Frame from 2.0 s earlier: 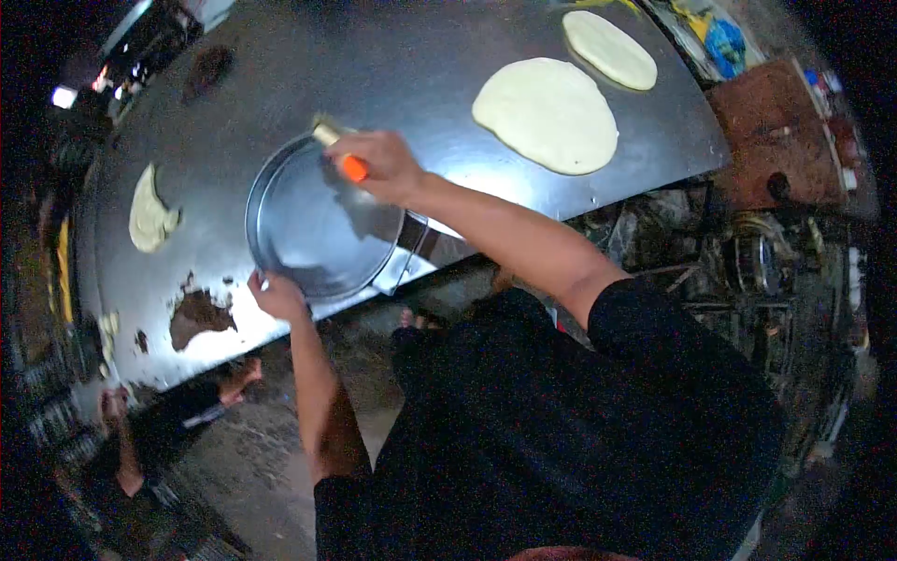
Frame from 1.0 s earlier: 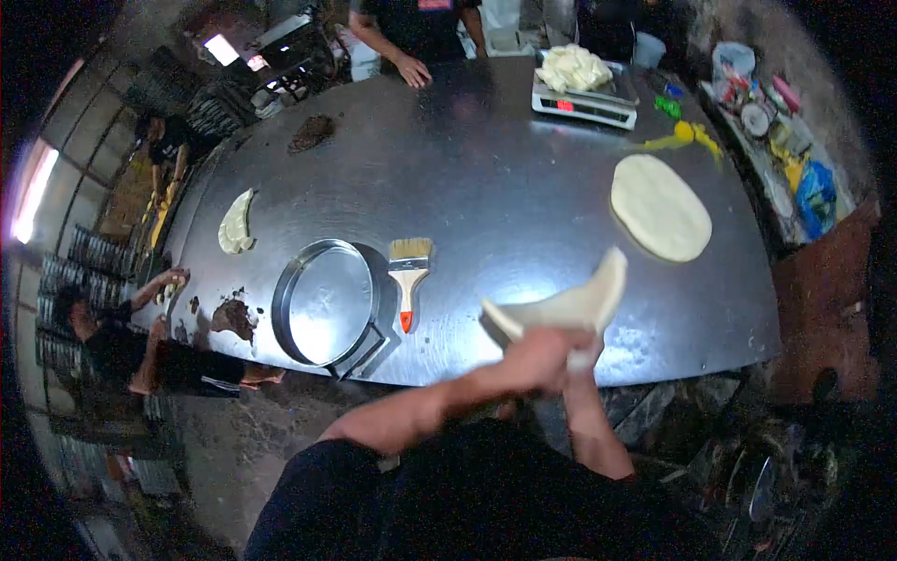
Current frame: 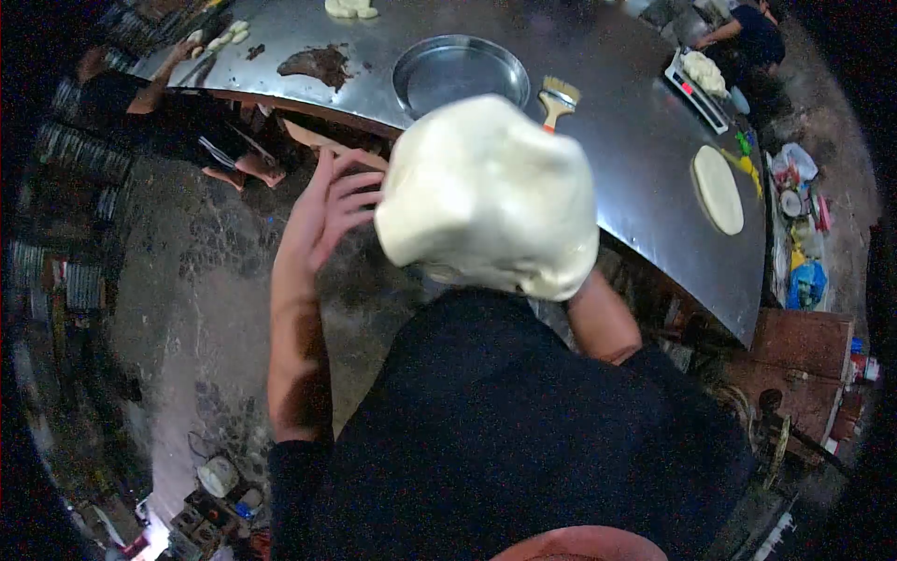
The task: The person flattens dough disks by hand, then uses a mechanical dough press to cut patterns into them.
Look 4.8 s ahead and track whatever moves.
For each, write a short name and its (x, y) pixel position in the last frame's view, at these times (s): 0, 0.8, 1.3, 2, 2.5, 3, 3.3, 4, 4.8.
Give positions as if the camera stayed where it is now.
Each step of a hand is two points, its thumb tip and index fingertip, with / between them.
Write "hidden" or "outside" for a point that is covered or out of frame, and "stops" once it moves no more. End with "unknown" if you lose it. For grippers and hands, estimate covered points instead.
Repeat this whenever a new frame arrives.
round metal pan with handle: (460, 76) (460, 76) (460, 76) (460, 76) (460, 76) (460, 76) (460, 76) (448, 89) (480, 248)
pale dough disk: (488, 196) (455, 56) (449, 54) (464, 58) (463, 61) (440, 63) (434, 64) (452, 68) (488, 258)
left hand: (335, 157)/(364, 161) (414, 73)/(410, 62) (460, 103)/(447, 70) (439, 116)/(436, 66) (426, 80)/(427, 55) (437, 69)/(435, 51) (434, 74)/(431, 56) (452, 107)/(453, 93) (433, 206)/(420, 203)
right hand: (506, 183)/(491, 171) (441, 78)/(435, 65) (464, 83)/(476, 61) (476, 66)/(485, 47) (466, 79)/(484, 60) (457, 85)/(466, 63) (447, 86)/(456, 60) (507, 98)/(540, 97) (517, 315)/(518, 325)

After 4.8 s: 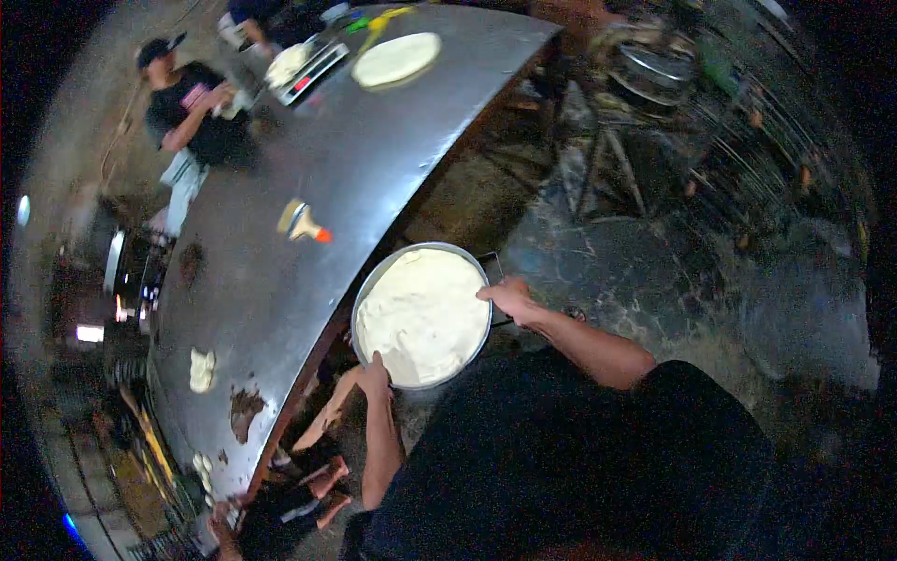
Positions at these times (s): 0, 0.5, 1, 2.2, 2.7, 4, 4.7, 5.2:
round metal pan with handle: (422, 316) (597, 201) (652, 131) hidden hidden hidden hidden hidden
pale dough disk: (422, 317) (604, 198) (654, 129) hidden hidden hidden hidden hidden
long metal dough press lever: hidden hidden outside outside (738, 30) (678, 104) outside hidden
left hand: (380, 349)/(378, 358) (550, 204)/(540, 204) (626, 55)/(611, 48) (628, 1)/outside outside outside unknown
right hand: (478, 297)/(493, 293) (671, 205)/(662, 209) (686, 154)/(676, 161) unknown

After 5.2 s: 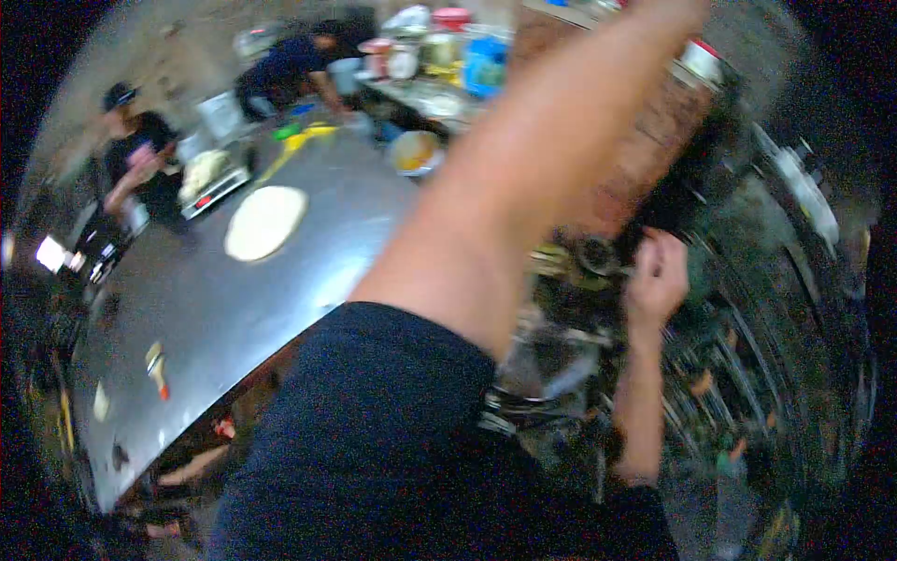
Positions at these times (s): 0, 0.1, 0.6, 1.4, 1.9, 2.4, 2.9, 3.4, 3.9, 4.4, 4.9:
round metal pan with handle: hidden hidden hidden (443, 457) (196, 510) (174, 496) (137, 518) (66, 447) (72, 428) (60, 421) (59, 414)
pale dough disk: hidden hidden hidden (449, 448) (219, 486) (196, 480) (159, 475) (91, 421) (121, 432) (99, 411) (99, 411)
long metal dough press lever: outside outside (667, 22) (618, 90) (618, 90) hidden hidden hidden hidden hidden hidden
left hand: outside outside (626, 161)/(615, 96) (386, 460)/(378, 465) (196, 514)/(200, 510) (194, 516)/(195, 512) (135, 488)/(119, 469) (73, 425)/(69, 417) (91, 428)/(90, 419) (91, 443)/(93, 438) unknown
right hand: (647, 246)/(654, 232) (655, 265)/(664, 246) (535, 402)/(510, 401) (523, 451)/(515, 461) (243, 489)/(247, 501) (194, 465)/(202, 472) (124, 486)/(131, 483) (71, 434)/(75, 430) (91, 435)/(90, 426) (72, 421)/(75, 410) (68, 406)/(75, 405)

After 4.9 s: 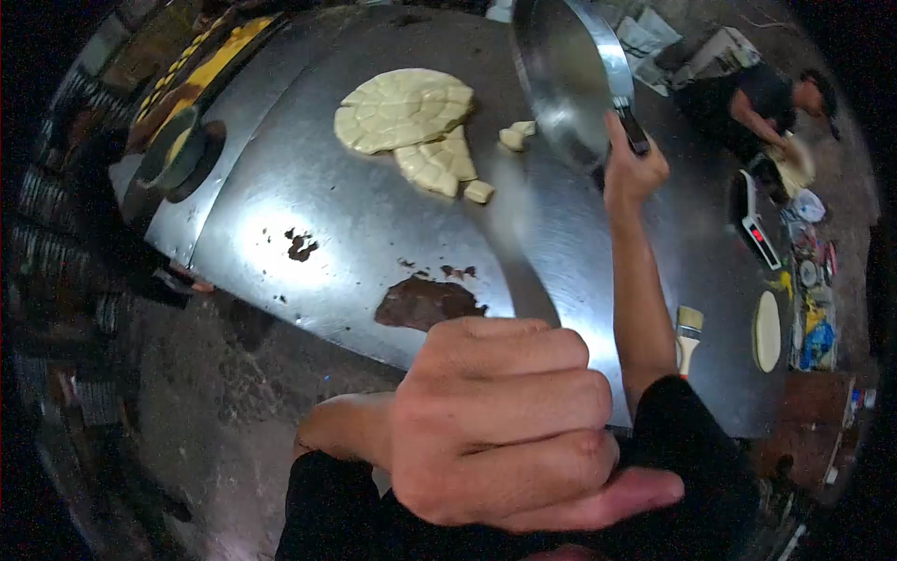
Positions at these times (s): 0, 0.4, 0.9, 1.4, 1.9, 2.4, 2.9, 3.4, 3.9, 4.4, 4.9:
round metal pan with handle: (568, 77) (602, 292) (559, 287) (586, 304) (593, 314) (583, 300) (575, 295) (554, 295) (546, 289) stops
brush with orange-tipped handle: (687, 341) (687, 341) (683, 317) (610, 339) (649, 323) (598, 266) (681, 355) (696, 341) (686, 301) stops
pale dough disk: (767, 331) (767, 331) (767, 331) (767, 331) (767, 331) (767, 331) (767, 331) (767, 331) (755, 278) (755, 279) (757, 336)
left hand: (643, 482)/(612, 426) (596, 297)/(572, 290) (552, 330)/(544, 308) (564, 337)/(550, 324) (560, 341)/(550, 327) (563, 340)/(551, 335) (560, 339)/(550, 340) (615, 304)/(598, 299) (750, 240)/(744, 239) (757, 264)/(752, 251) (778, 379)/(778, 372)
right hand: (615, 117)/(615, 131) (681, 345)/(671, 355) (699, 351)/(700, 349) (637, 348)/(635, 333) (651, 335)/(652, 328) (627, 288)/(622, 287) (706, 379)/(705, 375) (716, 367)/(720, 351) (757, 273)/(762, 264) (771, 282)/(771, 277) (765, 352)/(756, 345)

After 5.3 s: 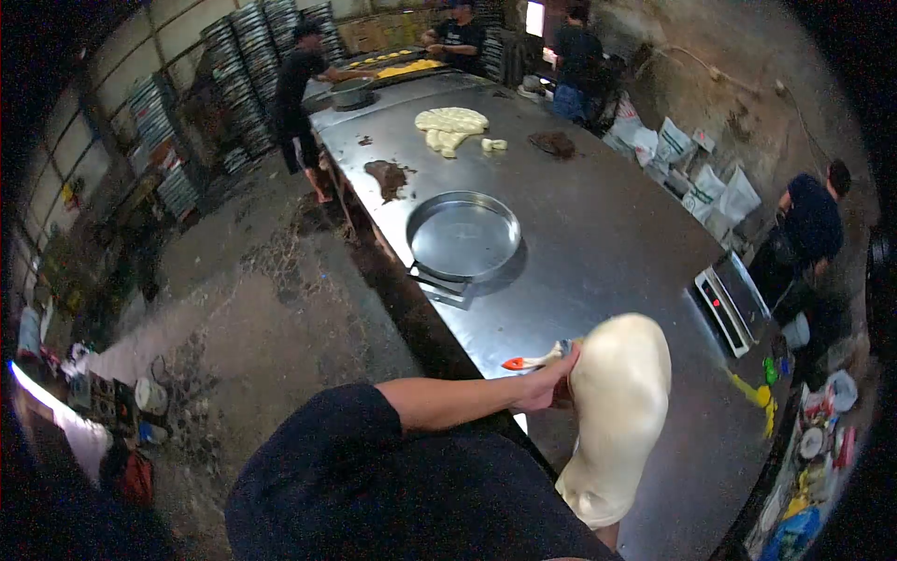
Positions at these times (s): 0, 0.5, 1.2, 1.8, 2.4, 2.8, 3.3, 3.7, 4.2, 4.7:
pale dough disk: (617, 414) (422, 303) (460, 212) (455, 210) (455, 212) (443, 216) (442, 216) (441, 216) (446, 210) (443, 218)
left hand: (581, 347)/(596, 366) (374, 250)/(395, 264) (382, 173)/(386, 176) (446, 235)/(453, 211) (439, 222)/(439, 199) (451, 207)/(457, 196) (450, 205)/(456, 187) (440, 212)/(448, 199) stops
right hand: (652, 452)/(651, 436) (434, 311)/(443, 293) (442, 209)/(437, 196) (467, 205)/(483, 189) (459, 214)/(480, 198) (456, 212)/(472, 194) (452, 211)/(471, 195) (456, 200)/(470, 196) (373, 92)/(387, 93) (457, 210)/(475, 198)

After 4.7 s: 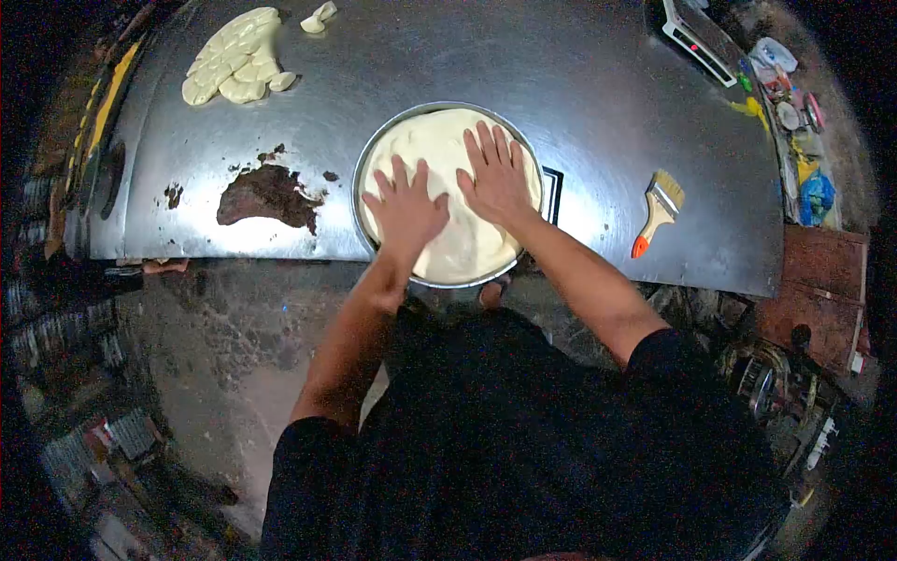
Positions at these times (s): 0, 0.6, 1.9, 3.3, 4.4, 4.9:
round metal pan with handle: (448, 195) (448, 195) (482, 321) (738, 411) hidden hidden
pale dough disk: (448, 195) (452, 198) (476, 305) (727, 407) hidden hidden
long metal dough press lever: hidden hidden hidden (827, 379) (851, 376) (791, 456)
left hand: (439, 187)/(419, 155) (402, 191)/(384, 168) (397, 284)/(405, 283) (738, 379)/(733, 377) (805, 390)/(812, 375) (808, 404)/(810, 378)
right hand: (464, 172)/(472, 133) (443, 229)/(425, 191) (531, 358)/(537, 364) (710, 444)/(707, 441) unknown

